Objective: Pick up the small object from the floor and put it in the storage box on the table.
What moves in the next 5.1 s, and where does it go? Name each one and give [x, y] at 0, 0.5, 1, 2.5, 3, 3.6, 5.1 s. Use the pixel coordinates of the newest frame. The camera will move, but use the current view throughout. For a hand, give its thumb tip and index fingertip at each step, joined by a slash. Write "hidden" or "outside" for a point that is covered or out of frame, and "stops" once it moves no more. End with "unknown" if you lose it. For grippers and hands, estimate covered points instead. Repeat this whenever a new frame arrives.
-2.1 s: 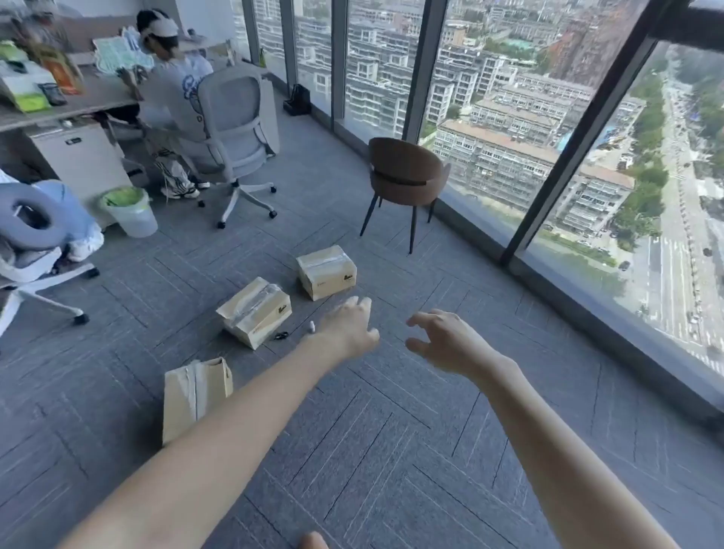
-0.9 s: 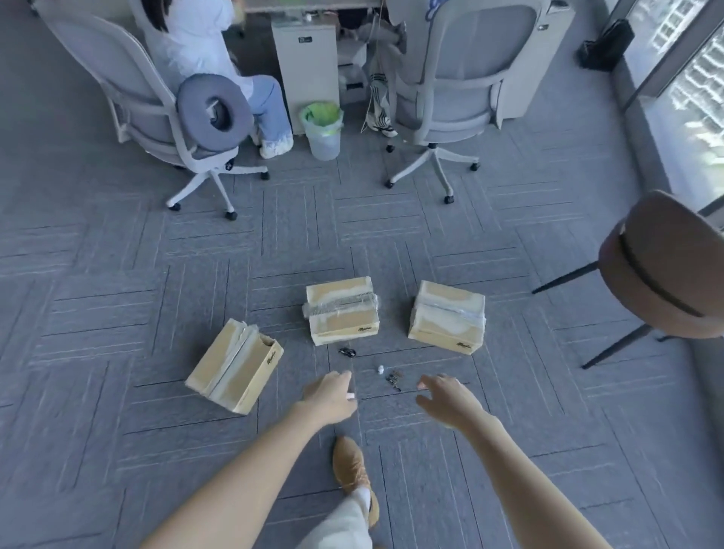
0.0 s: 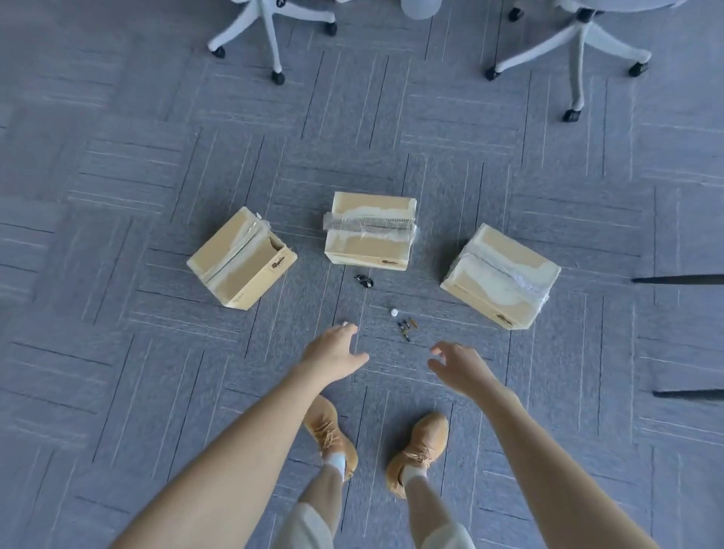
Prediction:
coiled black cable: [364, 281] [364, 281] [364, 281] [368, 285] [369, 295] [367, 306] [359, 312]
small white spray bottle: [394, 312] [394, 312] [394, 312] [394, 312] [394, 312] [394, 312] [380, 307]
bunch of small batteries: [406, 328] [406, 328] [406, 328] [407, 322] [404, 325] [413, 322] [386, 316]
small pale pink tube: [346, 324] [346, 324] [355, 329] [366, 283] [366, 295] [365, 306] [356, 310]
left hand: [368, 351]/[355, 326] [348, 347]/[344, 330] [348, 337]/[355, 321] [361, 289]/[367, 278] [368, 301]/[364, 291] [365, 310]/[362, 301] [357, 318]/[354, 308]
right hand: [431, 358]/[432, 350] [397, 347]/[400, 343] [403, 339]/[405, 333] [414, 320]/[415, 324] [402, 325]/[405, 329] [405, 323]/[418, 324] [377, 319]/[382, 320]

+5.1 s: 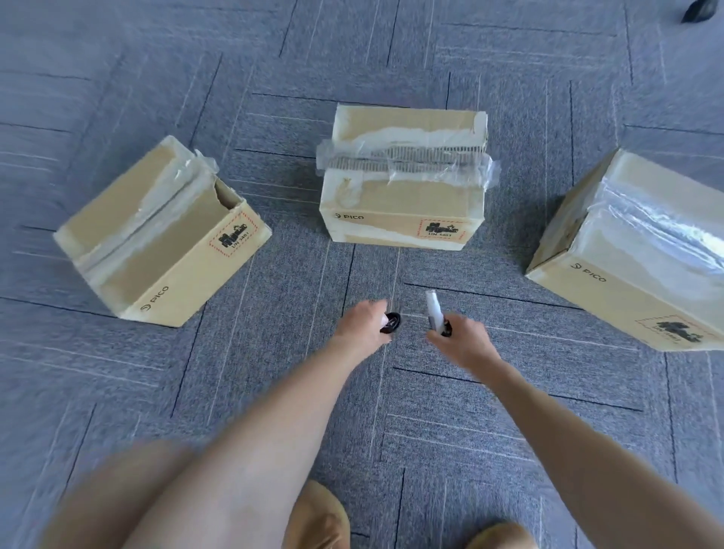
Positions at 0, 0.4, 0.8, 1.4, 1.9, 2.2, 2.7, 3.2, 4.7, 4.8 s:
coiled black cable: [390, 323] [301, 342] hidden hidden hidden hidden hidden hidden hidden hidden
small white spray bottle: [434, 312] [389, 279] hidden hidden hidden hidden hidden hidden hidden hidden
bunch of small batteries: [447, 329] [420, 319] hidden hidden hidden hidden hidden hidden hidden hidden
small pale pink tube: [384, 320] [275, 348] hidden hidden hidden hidden hidden hidden hidden hidden
left hand: [387, 337]/[380, 316] [291, 388]/[271, 330] unknown
right hand: [428, 338]/[438, 340] [383, 335]/[393, 326] unknown

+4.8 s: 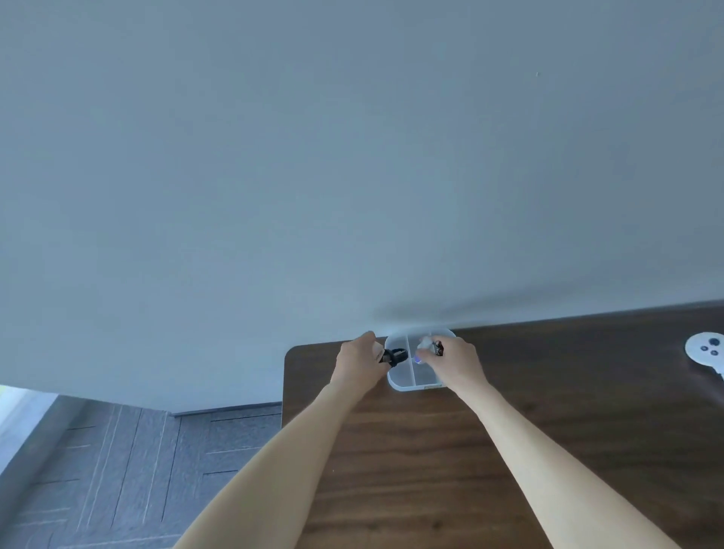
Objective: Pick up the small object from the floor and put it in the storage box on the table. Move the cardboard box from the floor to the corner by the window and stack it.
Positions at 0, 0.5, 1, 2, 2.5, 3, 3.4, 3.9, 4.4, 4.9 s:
bunch of small batteries: [439, 349] [434, 341] [440, 344] [425, 366] [421, 369] [427, 372] [427, 372] hidden hidden hidden
small pale pink tube: [378, 351] [384, 339] [375, 347] [399, 364] [404, 369] [404, 369] [404, 369] hidden hidden hidden
left hand: [381, 364]/[371, 359] [389, 345]/[383, 334] [386, 351]/[377, 342] [402, 367]/[395, 360] [387, 380]/[378, 372] [331, 441]/[322, 430] outside outside unknown
right hand: [422, 355]/[424, 362] [415, 337]/[419, 342] [419, 342]/[424, 338] [423, 375]/[432, 379] [430, 373]/[427, 366] [381, 423]/[376, 411] [277, 531]/[275, 508] outside unknown

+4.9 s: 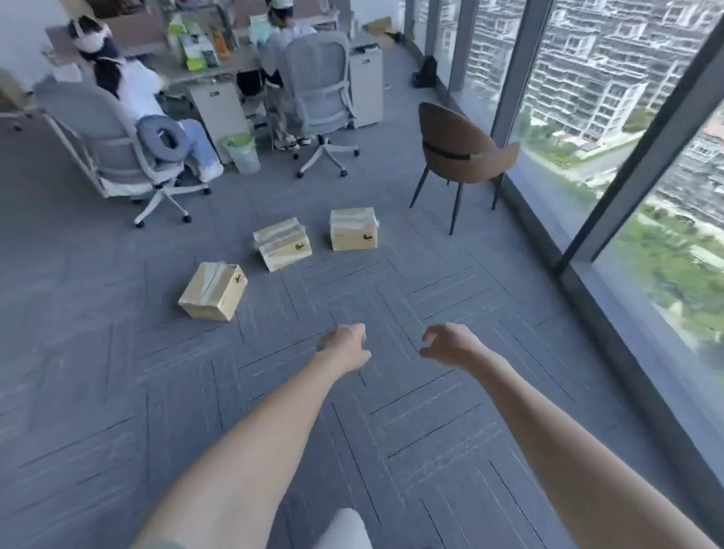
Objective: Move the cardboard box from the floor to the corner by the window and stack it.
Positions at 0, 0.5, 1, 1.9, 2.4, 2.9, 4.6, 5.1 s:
taped cardboard box: [354, 229] [354, 229] [354, 229] [354, 229] [354, 229] [353, 228] outside outside
left hand: [368, 352]/[361, 344] [339, 260]/[336, 257] [343, 190]/[340, 189] [344, 199]/[341, 200] [335, 243]/[332, 242] [340, 244]/[331, 248] outside unknown
right hand: [422, 352]/[424, 343] [375, 249]/[378, 249] [372, 183]/[374, 183] [372, 194]/[374, 195] [369, 236]/[376, 235] [365, 240]/[373, 235] outside [702, 28]/outside

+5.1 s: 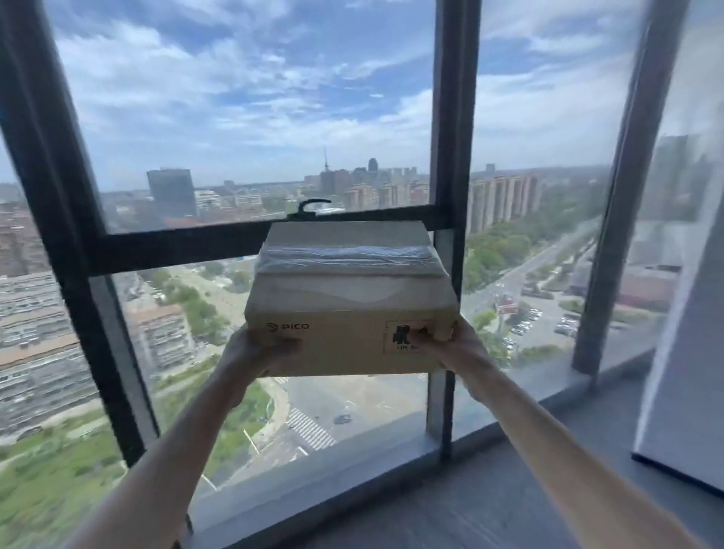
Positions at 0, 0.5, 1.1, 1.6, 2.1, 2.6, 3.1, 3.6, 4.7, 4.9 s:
taped cardboard box: [352, 299] [582, 281] [598, 257] [641, 249] [639, 266] [621, 289] [624, 338] [614, 386] [619, 409] [619, 409]
right hand: [408, 343]/[423, 317] [615, 314]/[632, 308] [623, 276]/[640, 283] [662, 265]/[674, 267] [661, 280]/[672, 281] [638, 301]/[647, 303] [639, 347]/[647, 352] [628, 404]/[636, 404] [633, 431]/[641, 431] [632, 431]/[639, 431]

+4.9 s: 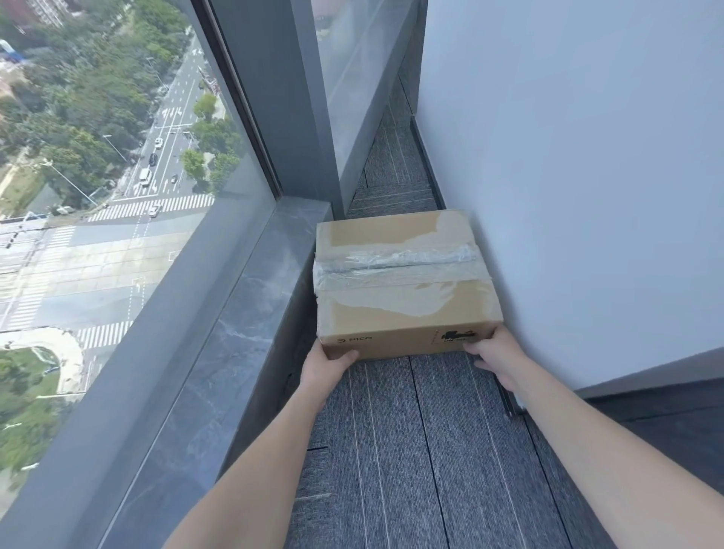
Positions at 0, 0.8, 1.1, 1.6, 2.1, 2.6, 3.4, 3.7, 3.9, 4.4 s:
taped cardboard box: [407, 285] [401, 243] [401, 243] [401, 243] hidden hidden hidden hidden hidden hidden
left hand: [357, 351]/[335, 337] [320, 367]/[311, 337] unknown
right hand: [462, 347]/[472, 328] [588, 266]/[556, 231] unknown

